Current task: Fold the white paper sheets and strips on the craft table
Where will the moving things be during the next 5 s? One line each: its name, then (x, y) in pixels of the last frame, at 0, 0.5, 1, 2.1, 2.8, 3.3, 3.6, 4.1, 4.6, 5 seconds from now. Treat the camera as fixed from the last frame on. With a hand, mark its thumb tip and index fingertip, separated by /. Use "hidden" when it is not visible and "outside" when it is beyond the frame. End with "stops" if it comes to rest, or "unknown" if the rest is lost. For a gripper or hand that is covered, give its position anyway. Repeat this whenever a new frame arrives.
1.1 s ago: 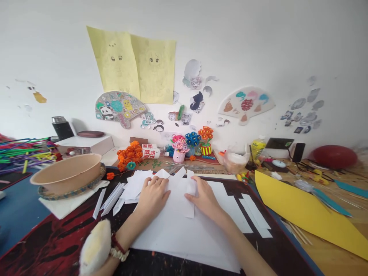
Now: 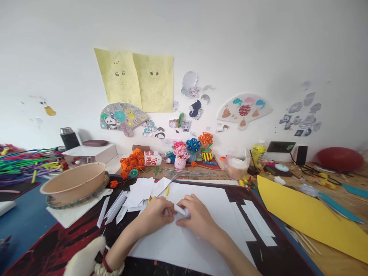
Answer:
bunch of white paper pieces: (182, 212) (212, 202) (243, 216) (255, 228) (238, 225) stops
long white paper strip: (260, 221) hidden hidden (283, 222) (293, 254) stops
left hand: (171, 220)/(174, 220) (170, 213)/(169, 208) (173, 231)/(173, 226) (164, 198)/(165, 194) (162, 197)/(159, 192) (166, 202)/(169, 193) (202, 273)/(202, 233) (202, 265)/(200, 245) (200, 258)/(191, 256) (192, 238)/(190, 249)
right hand: (178, 224)/(179, 215) (226, 192)/(226, 188) (253, 212)/(271, 197) (268, 230)/(265, 218) (270, 205)/(274, 199) (233, 220)/(237, 205) (243, 226)/(240, 214) (252, 232)/(237, 217) (250, 230)/(238, 216) (247, 230)/(240, 217)

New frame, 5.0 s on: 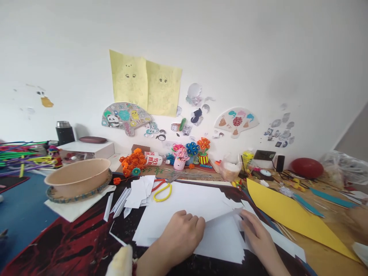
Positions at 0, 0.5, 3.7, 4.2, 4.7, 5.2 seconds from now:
large white paper sheet: (201, 211) (215, 194) (197, 201) (187, 215) (189, 215) (183, 199)
left hand: (199, 226)/(198, 235) (191, 215)/(195, 220) (176, 191)/(178, 173) (165, 177)/(167, 176) (163, 177)/(169, 177) (159, 180)/(165, 176)
right hand: (242, 221)/(236, 212) (237, 223)/(230, 214) (212, 191)/(207, 187) (218, 221)/(196, 206) (213, 190)/(205, 183) (217, 186)/(215, 180)

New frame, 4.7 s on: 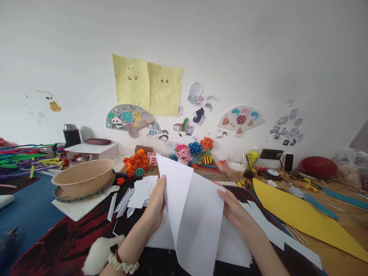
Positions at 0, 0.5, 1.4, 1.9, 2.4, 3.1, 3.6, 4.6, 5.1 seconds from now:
large white paper sheet: (193, 215) (186, 199) (194, 228) (200, 232) (207, 230) (200, 226) (195, 219) (189, 218) (190, 221)
left hand: (166, 176)/(172, 177) (162, 179)/(168, 175) (175, 195)/(175, 190) (181, 203)/(193, 190) (193, 229)/(214, 213) (189, 196)/(192, 198) (197, 186)/(196, 192) (184, 179)/(177, 170) (183, 183)/(178, 171)
right hand: (217, 189)/(209, 183) (221, 186)/(220, 179) (222, 185)/(207, 182) (211, 195)/(206, 188) (214, 187)/(205, 188) (208, 195)/(205, 185) (200, 187)/(196, 180) (202, 203)/(198, 203) (202, 197)/(194, 200)

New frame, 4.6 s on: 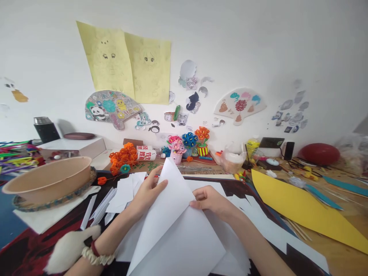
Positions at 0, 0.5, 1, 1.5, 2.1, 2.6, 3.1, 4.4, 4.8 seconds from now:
large white paper sheet: (175, 226) (176, 230) (173, 229) (170, 223) (171, 224) (171, 224) (189, 228) (194, 227) (193, 225)
left hand: (170, 179)/(164, 167) (170, 183)/(166, 168) (174, 183)/(171, 176) (170, 181)/(163, 169) (172, 182)/(162, 169) (172, 181)/(162, 168) (161, 176)/(161, 172) (163, 205)/(159, 213) (164, 205)/(162, 218)
right hand: (191, 208)/(188, 205) (191, 202)/(183, 203) (189, 207)/(179, 199) (187, 205)/(181, 199) (187, 202)/(181, 201) (188, 200)/(184, 206) (195, 206)/(204, 210) (214, 215)/(216, 212) (217, 216)/(218, 214)

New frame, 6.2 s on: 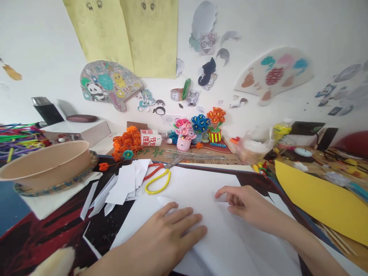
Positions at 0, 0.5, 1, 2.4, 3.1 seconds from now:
large white paper sheet: (221, 239) (213, 232) (211, 228) (210, 224) (211, 224)
left hand: (192, 248)/(211, 233) (193, 240)/(209, 227) (191, 240)/(211, 226) (191, 237)/(206, 229) (194, 240)/(206, 229)
right hand: (232, 207)/(217, 199) (220, 231)/(205, 214) (220, 232)/(205, 216) (225, 220)/(209, 214) (236, 213)/(220, 207)

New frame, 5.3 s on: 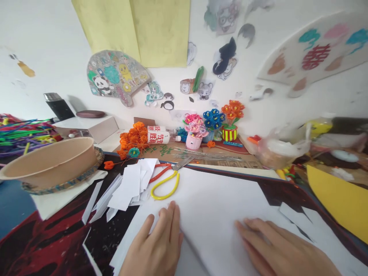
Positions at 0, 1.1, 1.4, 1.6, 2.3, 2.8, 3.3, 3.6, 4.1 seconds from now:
large white paper sheet: (213, 242) outside outside outside (218, 240) (214, 243) (216, 246) (217, 250) (228, 264)
left hand: (171, 233)/(180, 215) (179, 236)/(179, 218) (174, 236)/(178, 217) (172, 239)/(178, 218) unknown

